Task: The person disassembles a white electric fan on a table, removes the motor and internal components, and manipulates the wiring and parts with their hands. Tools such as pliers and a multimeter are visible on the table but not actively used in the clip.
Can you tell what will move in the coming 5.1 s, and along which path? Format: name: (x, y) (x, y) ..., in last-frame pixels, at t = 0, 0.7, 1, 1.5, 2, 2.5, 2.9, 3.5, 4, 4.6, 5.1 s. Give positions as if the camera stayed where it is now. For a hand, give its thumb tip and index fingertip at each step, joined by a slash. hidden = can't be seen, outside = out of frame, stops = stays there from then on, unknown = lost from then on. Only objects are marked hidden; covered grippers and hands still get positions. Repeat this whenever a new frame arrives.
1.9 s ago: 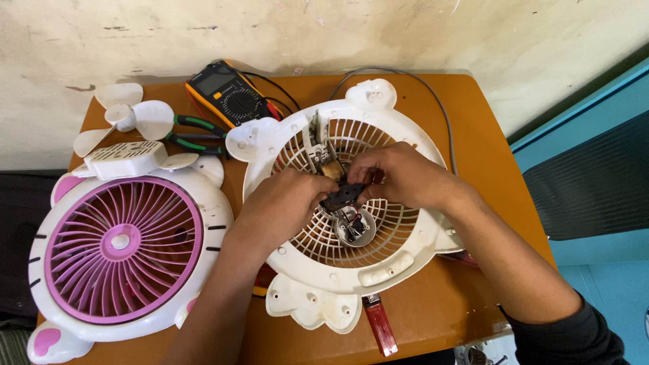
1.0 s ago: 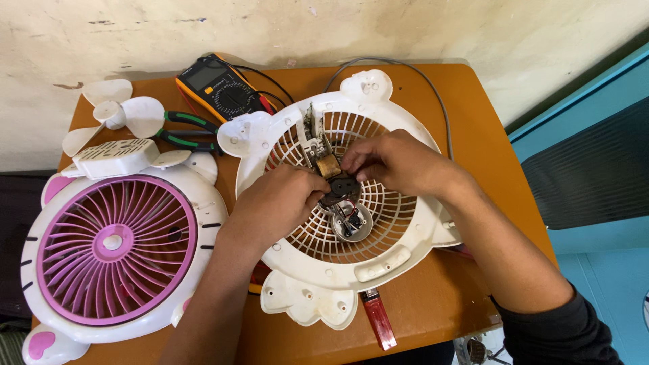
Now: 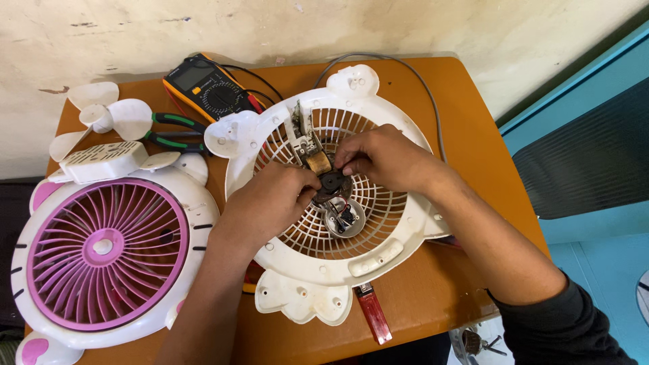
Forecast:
left hand: (310, 197)/(317, 188) (310, 197)/(318, 191) (315, 193)/(317, 184) (361, 216)/(359, 203) outside outside outside outside outside outside outside
right hand: (347, 173)/(340, 166) (352, 173)/(342, 166) (356, 151)/(345, 147) (402, 207)/(400, 191) (514, 314)/(511, 295) outside/(550, 354) outside/(547, 355) outside/(554, 359) (547, 361)/(549, 353) outside/(534, 360) outside

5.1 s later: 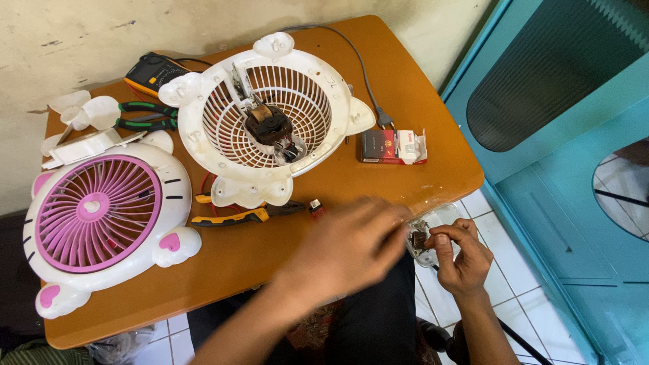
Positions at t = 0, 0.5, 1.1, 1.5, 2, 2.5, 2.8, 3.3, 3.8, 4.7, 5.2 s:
white fan housing with grille: (264, 115) (264, 115) (264, 115) (264, 115) (264, 115) (271, 121) (277, 125) (273, 118) (270, 119) (264, 117) (269, 118)
fan motor with coil: (267, 123) (275, 122) (278, 123) (273, 118) (243, 100) (235, 107) (238, 112) (238, 113) (233, 113) (235, 119) (238, 120)
black motor bearing bracket: (271, 126) hidden hidden hidden hidden hidden hidden hidden hidden hidden (209, 114)
black rear bearing bracket: hidden hidden hidden hidden hidden hidden hidden hidden (275, 105) (231, 111) (231, 115)
left hand: (403, 233)/(400, 218) (280, 130)/(272, 103) (281, 146)/(264, 113) (274, 130)/(268, 101) (247, 102)/(226, 88) (214, 104)/(208, 95) (206, 109)/(207, 99) (209, 112)/(204, 101) (200, 110)/(202, 103) (204, 117)/(201, 112) (215, 121)/(208, 117)
right hand: (437, 233)/(434, 231) (406, 207)/(407, 212) (310, 107)/(315, 109) (308, 98)/(316, 103) (290, 132)/(282, 122) (285, 129)/(285, 114) (289, 131)/(289, 119) (280, 128)/(264, 123) (278, 120)/(270, 98) (232, 131)/(229, 85) (237, 130)/(231, 99)

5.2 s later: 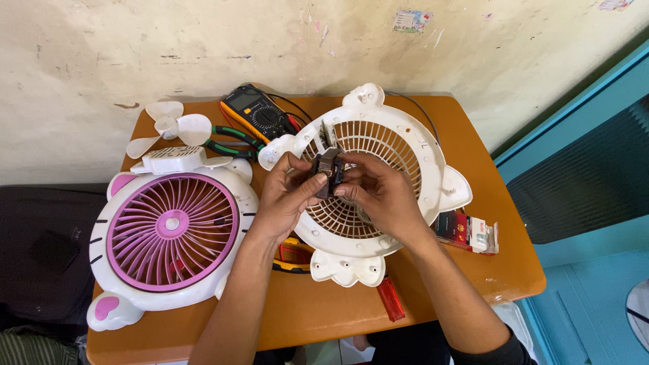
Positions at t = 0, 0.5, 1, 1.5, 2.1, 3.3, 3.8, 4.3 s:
fan motor with coil: (327, 171) (329, 172) (328, 172) (329, 173) (332, 173) (326, 175) (332, 180) (342, 190)
black motor bearing bracket: (315, 168) (317, 170) (316, 169) (317, 171) (321, 170) (320, 179) (321, 179) (335, 184)
left hand: (319, 176)/(310, 169) (323, 180)/(311, 172) (321, 177)/(310, 171) (322, 180)/(311, 174) (330, 185)/(314, 173) (329, 192)/(308, 165) (342, 197)/(318, 173) (348, 206)/(332, 177)
right hand: (340, 190)/(341, 160) (339, 194)/(341, 158) (339, 190)/(338, 163) (341, 192)/(343, 177) (353, 187)/(348, 174) (368, 200)/(360, 190) (357, 198)/(363, 189) (358, 206)/(361, 185)

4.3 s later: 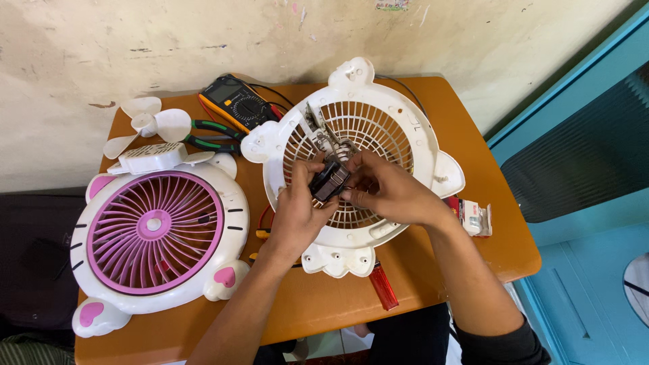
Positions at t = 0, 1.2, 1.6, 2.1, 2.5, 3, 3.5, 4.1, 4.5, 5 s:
fan motor with coil: (330, 181) (318, 171) (327, 178) (337, 195) (344, 198) (353, 203) (340, 195) (321, 193) (304, 186) (306, 185)
black motor bearing bracket: (322, 176) (305, 172) hidden hidden hidden hidden hidden hidden hidden hidden
black rear bearing bracket: hidden (354, 182) (360, 173) (365, 168) (368, 167) (367, 167) (366, 166) (356, 174) (355, 192) (359, 186)
left hand: (337, 198)/(318, 169) (323, 179)/(318, 152) (318, 178)/(314, 163) (326, 185)/(335, 176) (319, 173)/(344, 172) (332, 184)/(356, 184) (349, 193)/(321, 161) (321, 170)/(325, 163) (289, 154)/(327, 169) (292, 153)/(325, 179)
right hand: (346, 197)/(349, 175) (359, 161)/(353, 169) (370, 156)/(362, 152) (377, 150)/(368, 145) (376, 148)/(363, 144) (377, 145)/(364, 141) (380, 147)/(363, 142) (359, 163)/(362, 160) (351, 183)/(341, 177) (350, 195)/(342, 182)

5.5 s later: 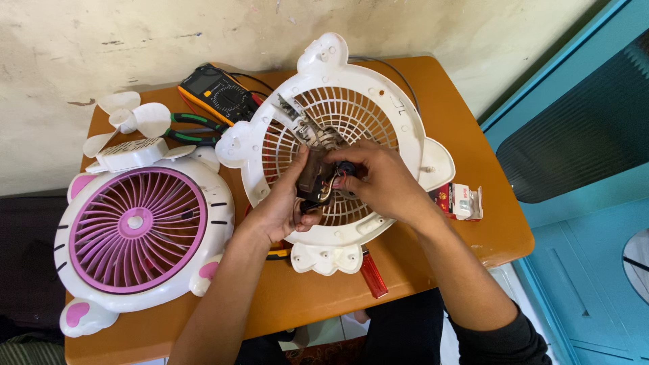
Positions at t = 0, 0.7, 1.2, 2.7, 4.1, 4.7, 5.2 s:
white fan housing with grille: (334, 155) (333, 161) (333, 166) (339, 164) stops
fan motor with coil: (315, 176) (323, 165) (320, 170) (318, 167) (322, 169) (322, 170) (324, 164)
black rear bearing bracket: (348, 169) hidden hidden (340, 180) (338, 182) stops
left hand: (296, 146)/(324, 185) (333, 192)/(330, 176) (323, 191)/(313, 173) (301, 157)/(312, 151) (308, 162)/(318, 154) (333, 194)/(321, 156) (334, 189)/(318, 144)
right hand: (333, 186)/(328, 158) (338, 170)/(339, 167) (339, 174)/(341, 186) (349, 184)/(349, 171) (344, 181)/(343, 158) (347, 190)/(342, 167) (353, 183)/(347, 168)

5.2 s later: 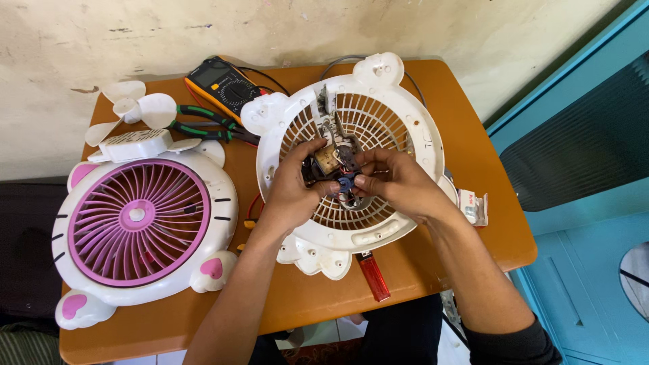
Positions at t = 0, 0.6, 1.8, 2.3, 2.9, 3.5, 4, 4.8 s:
white fan housing with grille: (350, 163) (350, 161) (358, 162) (358, 162) (366, 165) (362, 162) (359, 162) (365, 161)
fan motor with coil: (330, 162) (337, 153) (349, 152) (345, 151) (354, 155) stops
left hand: (339, 188)/(325, 142) (339, 178)/(316, 138) (347, 184)/(351, 174) (353, 169)/(351, 169) (350, 169)/(353, 178) (350, 171)/(353, 181) (349, 168)/(354, 172) (347, 168)/(356, 174)
right hand: (359, 182)/(352, 167) (360, 180)/(354, 163) (351, 183)/(364, 169) (359, 187)/(354, 179) (359, 201)/(357, 191) (349, 207)/(342, 198) (338, 224)/(334, 215) (371, 188)/(380, 168)

